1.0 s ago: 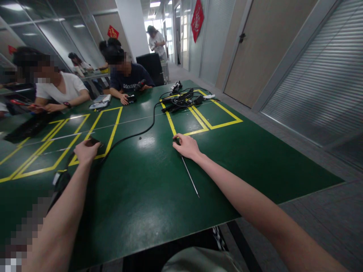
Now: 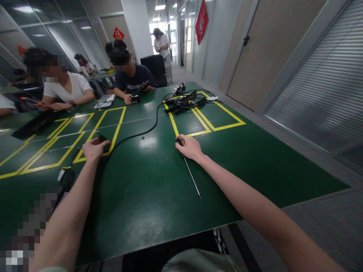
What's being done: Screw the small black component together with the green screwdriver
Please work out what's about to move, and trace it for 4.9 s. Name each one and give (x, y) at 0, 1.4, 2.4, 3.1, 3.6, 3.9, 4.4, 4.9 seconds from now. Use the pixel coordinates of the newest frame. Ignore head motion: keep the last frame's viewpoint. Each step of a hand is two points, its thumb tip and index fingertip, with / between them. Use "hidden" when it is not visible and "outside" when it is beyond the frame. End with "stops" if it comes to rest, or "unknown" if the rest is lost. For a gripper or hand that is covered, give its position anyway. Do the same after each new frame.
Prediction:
green-handled screwdriver: (185, 160) (186, 161) (201, 113) (186, 118) (181, 120) stops
small black component: hidden (118, 135) (173, 157) stops
right hand: (174, 144)/(177, 141) (174, 145)/(178, 141) (213, 97)/(216, 76) (193, 109)/(194, 90) (185, 108)/(178, 89) (179, 115)/(187, 92) (191, 110)/(189, 86) (187, 105)/(180, 90)

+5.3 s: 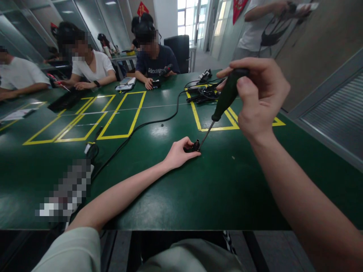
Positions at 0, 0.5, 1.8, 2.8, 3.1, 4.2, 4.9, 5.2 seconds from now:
right hand: (237, 83)/(231, 65) (223, 89)/(224, 73) (229, 87)/(232, 57) (234, 85)/(229, 65) (236, 88)/(233, 58) (224, 93)/(230, 59) (223, 91)/(224, 63) (240, 85)/(224, 67)

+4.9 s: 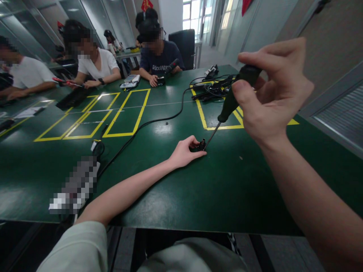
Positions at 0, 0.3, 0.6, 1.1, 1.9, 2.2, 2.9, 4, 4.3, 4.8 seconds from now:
right hand: (234, 88)/(237, 57) (255, 81)/(236, 61) (266, 78)/(246, 51) (257, 83)/(236, 59) (249, 84)/(238, 58) (237, 90)/(246, 47) (236, 87)/(240, 56) (234, 92)/(240, 58) (254, 84)/(244, 58) (235, 88)/(239, 55)

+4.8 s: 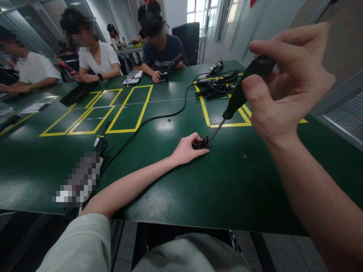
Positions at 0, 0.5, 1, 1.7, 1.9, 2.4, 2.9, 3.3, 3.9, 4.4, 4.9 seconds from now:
green-handled screwdriver: (235, 102) (235, 102) (235, 100) (233, 101) (233, 101) (256, 99) (237, 101) (232, 104) (237, 107) (232, 105) (235, 102)
left hand: (209, 152)/(199, 146) (209, 152)/(199, 146) (209, 152)/(200, 146) (211, 152)/(200, 146) (210, 150)/(200, 146) (212, 158)/(201, 141) (208, 157)/(206, 147) stops
right hand: (244, 81)/(250, 45) (232, 89)/(252, 46) (253, 80)/(257, 43) (242, 84)/(250, 48) (240, 89)/(247, 51) (259, 75)/(273, 35) (244, 86)/(254, 47) (232, 92)/(242, 60) (214, 104)/(239, 67) (230, 88)/(233, 62) (239, 83)/(243, 52)

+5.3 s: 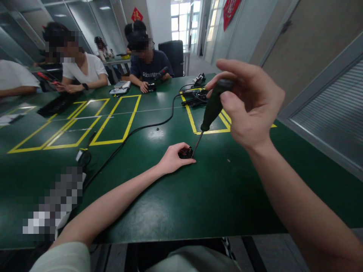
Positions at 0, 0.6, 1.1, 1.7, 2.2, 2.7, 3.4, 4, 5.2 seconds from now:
right hand: (220, 95)/(213, 70) (213, 99)/(215, 71) (229, 93)/(218, 70) (213, 98)/(216, 67) (226, 93)/(215, 70) (213, 102)/(209, 77) (216, 98)/(211, 76) (221, 99)/(217, 70) (210, 106)/(210, 75)

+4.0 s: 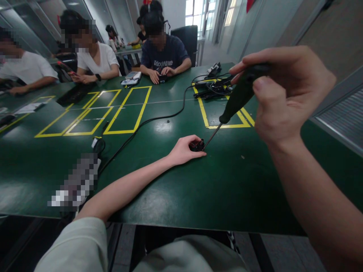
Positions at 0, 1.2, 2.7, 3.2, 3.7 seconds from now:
green-handled screwdriver: (234, 104) (229, 104) (229, 104) (227, 104) (224, 110)
right hand: (249, 85)/(251, 49) (232, 94)/(239, 56) (235, 90)/(251, 45) (237, 90)/(241, 54) (221, 100)/(236, 60)

